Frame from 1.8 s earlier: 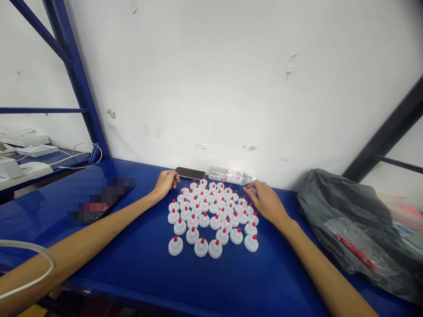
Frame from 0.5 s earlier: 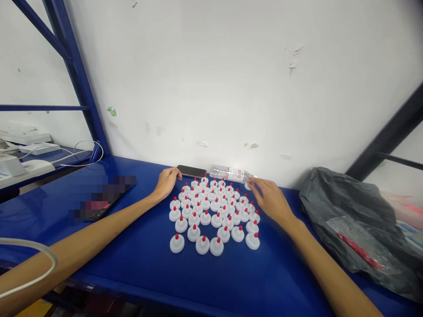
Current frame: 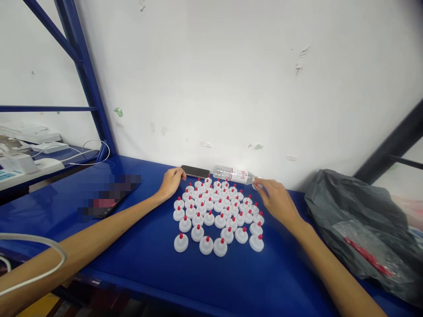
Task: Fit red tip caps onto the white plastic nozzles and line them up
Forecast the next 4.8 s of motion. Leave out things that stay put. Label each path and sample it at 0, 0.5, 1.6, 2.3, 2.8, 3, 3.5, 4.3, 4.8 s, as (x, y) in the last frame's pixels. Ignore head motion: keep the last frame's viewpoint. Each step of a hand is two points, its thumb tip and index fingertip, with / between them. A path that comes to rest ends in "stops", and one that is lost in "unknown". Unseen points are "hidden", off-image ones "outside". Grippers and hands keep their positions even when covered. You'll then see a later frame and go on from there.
white plastic nozzle: (256, 185) (258, 187) (222, 205) (281, 185) (269, 201) stops
white plastic nozzle: (248, 201) (248, 201) (248, 201) (248, 201) (248, 201) (248, 201) (248, 201) (243, 187) (213, 203)
right hand: (257, 187)/(253, 184) (255, 188)/(252, 183) (218, 213)/(211, 194) (269, 183)/(269, 182) (268, 197)/(269, 198) (265, 191)/(267, 195) (249, 195)/(247, 196) (251, 188)/(247, 179) (221, 218)/(215, 207)

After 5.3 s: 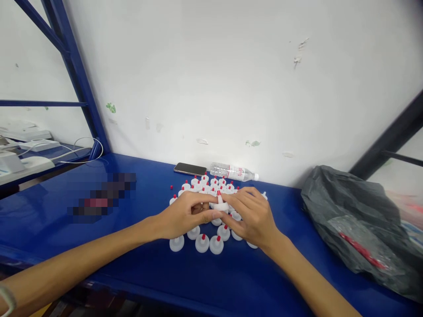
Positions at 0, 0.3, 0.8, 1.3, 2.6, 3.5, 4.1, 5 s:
white plastic nozzle: (220, 205) (219, 208) (217, 212) (217, 207) (286, 179) (286, 200) (286, 209) (270, 207)
small red tip cap: (219, 193) hidden hidden hidden hidden (166, 187) stops
left hand: (222, 214)/(214, 219) (214, 198)/(203, 209) (212, 208)/(204, 217) (209, 205)/(201, 215) (180, 156)/(169, 170) (166, 190)/(165, 189) (168, 191)/(167, 189) (163, 189)/(166, 187)
right hand: (219, 210)/(218, 200) (220, 212)/(214, 201) (216, 213)/(210, 206) (217, 212)/(211, 199) (277, 174)/(280, 165) (283, 172)/(276, 185) (274, 195)/(275, 203) (270, 194)/(270, 202)

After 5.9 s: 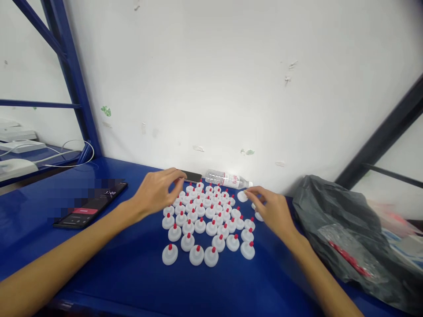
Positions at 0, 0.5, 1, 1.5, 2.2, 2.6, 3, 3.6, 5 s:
white plastic nozzle: (243, 196) (196, 201) (202, 195) (206, 204) (262, 185) (250, 198) (248, 209) stops
white plastic nozzle: (236, 213) (236, 213) (236, 213) (236, 213) (236, 213) (236, 213) (236, 213) (236, 213) (231, 201)
small red tip cap: (235, 206) (217, 202) (194, 197) hidden hidden hidden (156, 198) (157, 199) hidden
left hand: (181, 180)/(185, 179) (198, 205)/(201, 201) (198, 199)/(199, 198) (199, 203)/(193, 212) (168, 174)/(163, 185) (153, 190)/(154, 189) (154, 198)/(155, 196) (154, 201)/(156, 196) (155, 197)/(156, 198)
right hand: (247, 193)/(246, 194) (199, 203)/(198, 204) (196, 210)/(200, 184) (201, 209)/(199, 196) (252, 183)/(253, 183) (249, 193)/(247, 193) (248, 202)/(244, 201) (237, 204)/(237, 208) (234, 197)/(235, 198)

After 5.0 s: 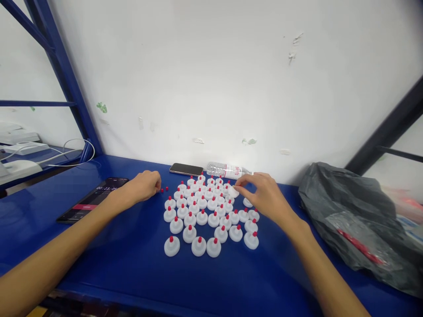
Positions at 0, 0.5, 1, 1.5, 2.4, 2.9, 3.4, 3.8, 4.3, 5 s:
white plastic nozzle: (233, 191) (231, 191) (192, 204) (206, 190) (204, 199) (204, 203) (205, 196) (207, 191) (206, 198) (259, 175)
small red tip cap: hidden (233, 184) hidden hidden (197, 190) hidden hidden hidden hidden hidden
left hand: (156, 191)/(158, 192) (160, 183)/(157, 184) (199, 208)/(205, 197) (196, 192)/(195, 187) (193, 204)/(200, 195) (196, 201)/(199, 204) (197, 196)/(194, 206) (200, 191)/(191, 213) (200, 201)/(192, 209) (165, 173)/(168, 175)
right hand: (236, 187)/(237, 188) (235, 186)/(234, 184) (205, 204)/(194, 209) (213, 199)/(201, 180) (204, 205)/(202, 193) (201, 207)/(199, 191) (211, 193)/(204, 186) (214, 195)/(207, 185) (203, 204)/(199, 192) (255, 175)/(255, 172)

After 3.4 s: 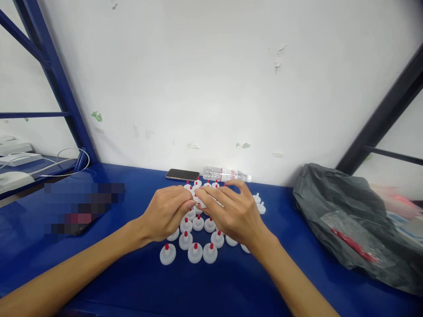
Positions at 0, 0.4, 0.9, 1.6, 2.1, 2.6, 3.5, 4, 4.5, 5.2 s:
white plastic nozzle: (200, 202) (201, 197) (200, 204) (253, 178) (251, 181) (248, 187) (246, 196) stops
white plastic nozzle: hidden hidden hidden (226, 204) (226, 204) (226, 204) (226, 204) (226, 204) (226, 204) (218, 199)
left hand: (192, 202)/(189, 212) (194, 197)/(186, 220) (195, 207)/(187, 216) (161, 180)/(165, 182) (162, 185)/(166, 185) (146, 190)/(147, 188) (147, 200)/(149, 200) (155, 206)/(151, 204) (169, 177)/(160, 186) (189, 198)/(192, 186)
right hand: (206, 199)/(199, 192) (208, 201)/(201, 192) (198, 210)/(194, 199) (249, 179)/(249, 176) (248, 179)/(251, 179) (251, 182)/(250, 183) (249, 190)/(246, 187) (251, 186)/(246, 180) (232, 196)/(232, 194) (220, 193)/(220, 194)

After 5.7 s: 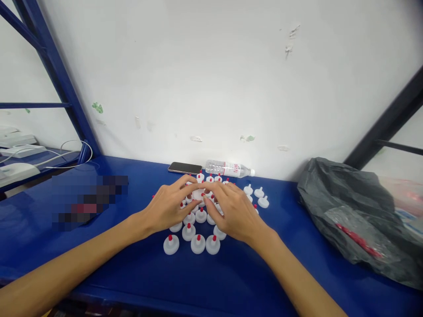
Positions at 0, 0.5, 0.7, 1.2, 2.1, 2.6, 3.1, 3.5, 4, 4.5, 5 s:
white plastic nozzle: (198, 195) (200, 194) (201, 195) (202, 196) (270, 157) (264, 170) (262, 178) (257, 187) (255, 194) (254, 196) hidden
small red tip cap: hidden (190, 190) (191, 191) hidden hidden hidden hidden hidden hidden (155, 192) (155, 194)
left hand: (199, 199)/(203, 188) (204, 199)/(198, 187) (205, 201)/(194, 189) (195, 194)/(191, 203) (174, 166)/(163, 183) (159, 177)/(162, 180) (153, 187)/(156, 189) (155, 189)/(157, 188) (156, 188)/(156, 190) (154, 186)/(157, 189) (156, 173)/(166, 173)
right hand: (207, 200)/(198, 189) (198, 202)/(198, 188) (199, 199)/(198, 188) (199, 202)/(196, 187) (265, 163)/(266, 149) (262, 170)/(260, 165) (262, 172)/(262, 174) (258, 184)/(258, 186) (257, 191)/(253, 190) (253, 183)/(249, 184) (237, 188)/(233, 188)

